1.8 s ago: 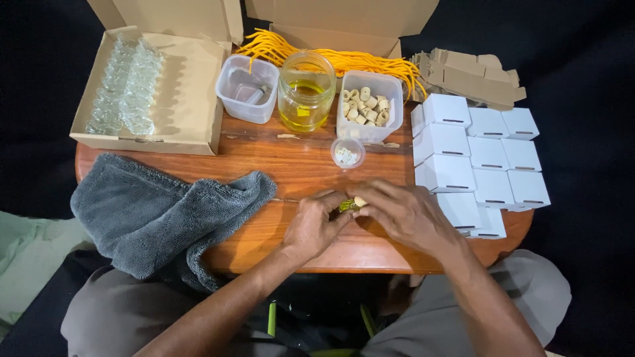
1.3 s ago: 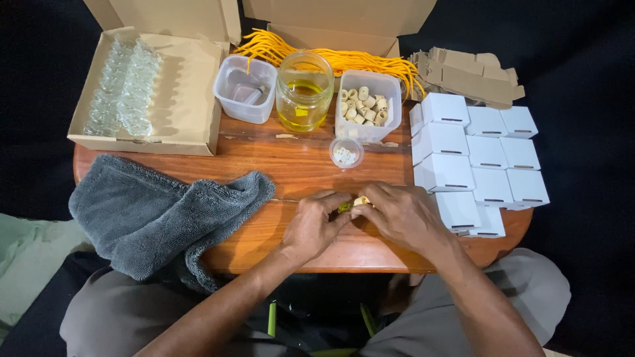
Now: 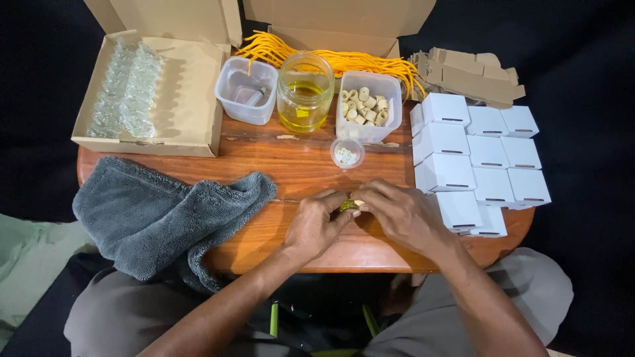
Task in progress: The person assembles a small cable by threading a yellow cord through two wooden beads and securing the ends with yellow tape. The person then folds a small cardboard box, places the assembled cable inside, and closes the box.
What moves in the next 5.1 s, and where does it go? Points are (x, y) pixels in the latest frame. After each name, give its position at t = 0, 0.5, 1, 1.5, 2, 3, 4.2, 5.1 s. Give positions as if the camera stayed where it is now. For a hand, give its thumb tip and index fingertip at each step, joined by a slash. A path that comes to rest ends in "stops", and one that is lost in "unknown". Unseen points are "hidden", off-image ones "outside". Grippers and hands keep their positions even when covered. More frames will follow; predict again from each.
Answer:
small glass bottle of yellow liquid: (346, 206) (347, 208) (347, 207) (346, 206) (332, 177) (331, 190) hidden (336, 199)
wooden cap with yellow cord: (359, 203) (362, 205) (363, 202) (362, 200) (371, 188) (363, 191) (359, 192) (353, 193)
left hand: (357, 213)/(355, 201) (354, 215)/(356, 200) (355, 213)/(356, 198) (357, 213)/(357, 197) (342, 185)/(335, 159) (322, 193)/(329, 191) (253, 150)/(260, 138) (345, 205)/(342, 191)
right hand: (362, 206)/(355, 201) (364, 208)/(359, 204) (357, 215)/(358, 189) (355, 207)/(359, 198) (365, 193)/(367, 181) (352, 195)/(354, 185) (351, 199)/(350, 194) (358, 191)/(346, 181)

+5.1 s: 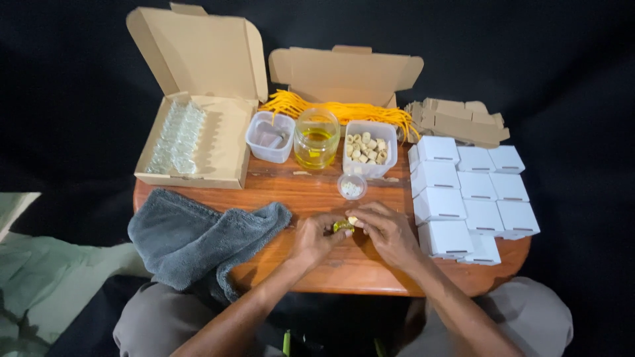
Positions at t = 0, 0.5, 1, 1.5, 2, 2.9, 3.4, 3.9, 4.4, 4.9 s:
small glass bottle of yellow liquid: (341, 227) (344, 229) (345, 230) (346, 232) (345, 230) (339, 218) (313, 184) (309, 178) stops
wooden cap with yellow cord: (353, 221) (357, 224) (359, 228) (359, 228) (358, 226) (351, 214) (316, 178) (312, 170) stops
small white folding cardboard box: (459, 121) (459, 121) (459, 121) (459, 121) (459, 121) (459, 121) (459, 121) (459, 121) (459, 121) (473, 121)
left hand: (349, 233)/(347, 221) (350, 235)/(351, 222) (350, 235)/(352, 221) (352, 238)/(355, 224) (350, 235)/(354, 221) (344, 223)/(348, 210) (315, 188)/(308, 176) (309, 185)/(305, 175) (303, 179)/(306, 180) (315, 205)/(329, 194)
right hand: (358, 219)/(348, 210) (357, 234)/(352, 218) (360, 231)/(355, 225) (360, 232)/(360, 227) (360, 232)/(360, 226) (359, 225)/(357, 218) (368, 214)/(361, 204) (334, 231)/(329, 205) (461, 140)/(461, 137) (430, 114)/(418, 104)

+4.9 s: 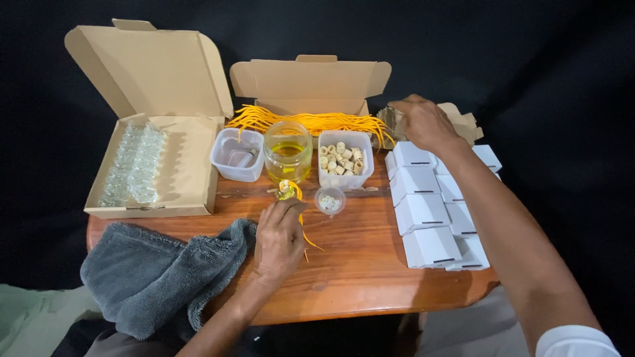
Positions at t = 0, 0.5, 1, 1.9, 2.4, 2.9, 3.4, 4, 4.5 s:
small white folding cardboard box: (446, 121) (431, 121) (429, 120) (326, 258) (346, 267) (346, 268) (345, 274) (344, 276) (345, 280)
left hand: (293, 222)/(306, 209) (293, 222)/(307, 211) (293, 222)/(308, 211) (336, 270)/(316, 232) (318, 246)/(307, 216) (324, 244)/(321, 219) (321, 244)/(324, 231) (321, 243)/(324, 234) (329, 247)/(329, 233)
right hand: (403, 117)/(391, 108) (403, 137)/(392, 117) (416, 132)/(402, 122) (340, 273)/(332, 255) (356, 240)/(359, 217) (365, 237)/(358, 208) (361, 235)/(359, 222) (357, 238)/(351, 223) (360, 238)/(350, 217)

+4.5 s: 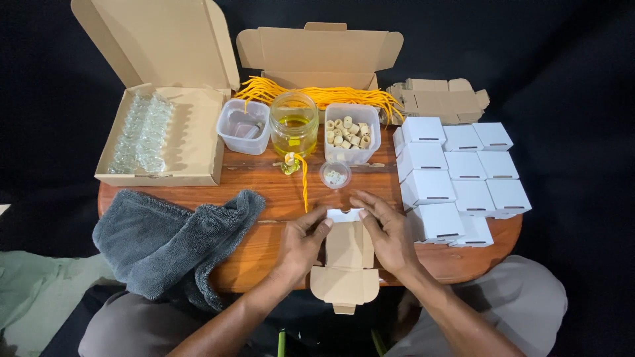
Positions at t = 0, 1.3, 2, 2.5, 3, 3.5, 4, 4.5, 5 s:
small glass bottle of yellow liquid: (290, 166) (290, 166) (290, 166) (290, 166) (285, 164) (312, 158) (332, 230) (333, 238) (335, 235)
wooden cap with yellow cord: (290, 158) (290, 158) (290, 158) (290, 158) (287, 144) (327, 153) (346, 218) (327, 216) (327, 213)
small white folding cardboard box: (346, 250) (352, 252) (347, 237) (353, 248) (353, 250) (352, 245) (344, 232) (338, 234) (338, 228)
left hand: (332, 221)/(333, 207) (342, 238)/(343, 221) (329, 237)/(334, 221) (334, 248)/(341, 229) (332, 245)/(331, 237) (328, 237)/(331, 220) (316, 216)/(323, 207) (325, 216)/(326, 207) (326, 217)/(324, 206)
right hand: (363, 211)/(354, 190) (349, 226)/(341, 193) (365, 218)/(361, 194) (374, 200)/(362, 185) (297, 158)/(278, 143) (324, 165)/(317, 147) (347, 225)/(341, 211) (331, 232)/(324, 220) (348, 237)/(344, 230)

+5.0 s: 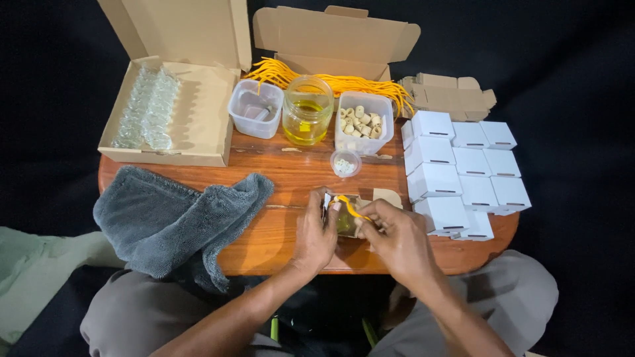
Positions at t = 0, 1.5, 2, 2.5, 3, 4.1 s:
small glass bottle of yellow liquid: (344, 223) (339, 223) (339, 221) (340, 220) (334, 211) hidden
wooden cap with yellow cord: (339, 200) (339, 198) (340, 201) (338, 199) (330, 191) (338, 202)
small white folding cardboard box: (349, 216) (346, 213) (349, 214) (347, 213) (344, 204) (345, 220)
left hand: (338, 204)/(335, 193) (331, 200)/(334, 192) (333, 202)/(330, 192) (330, 200)/(333, 189) (323, 192)/(325, 183) (334, 208)/(333, 195)
right hand: (361, 225)/(358, 218) (341, 213)/(342, 215) (372, 206)/(367, 193) (356, 219)/(350, 194) (389, 202)/(400, 171) (348, 257)/(353, 194)

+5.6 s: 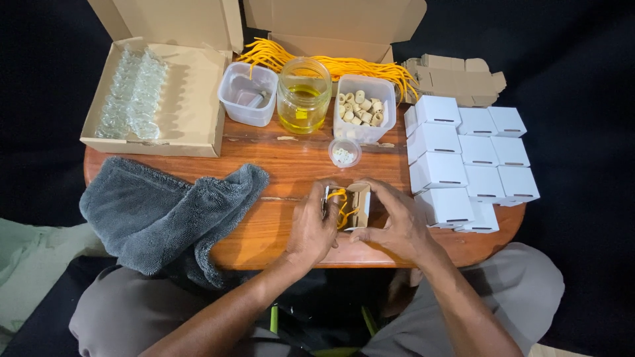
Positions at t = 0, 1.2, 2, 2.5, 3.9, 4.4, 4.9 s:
wooden cap with yellow cord: (338, 194) (339, 209) hidden hidden hidden hidden hidden
left hand: (334, 199)/(335, 186) (316, 195)/(336, 191) (324, 194)/(346, 192) (358, 219)/(351, 185) (337, 200)/(349, 179) (349, 200)/(353, 180) (345, 200)/(345, 175)
right hand: (346, 236)/(356, 182) (330, 244)/(343, 191) (328, 251)/(330, 197) (334, 236)/(361, 174) (339, 234)/(352, 196) (338, 236)/(358, 202) (337, 238)/(350, 199)

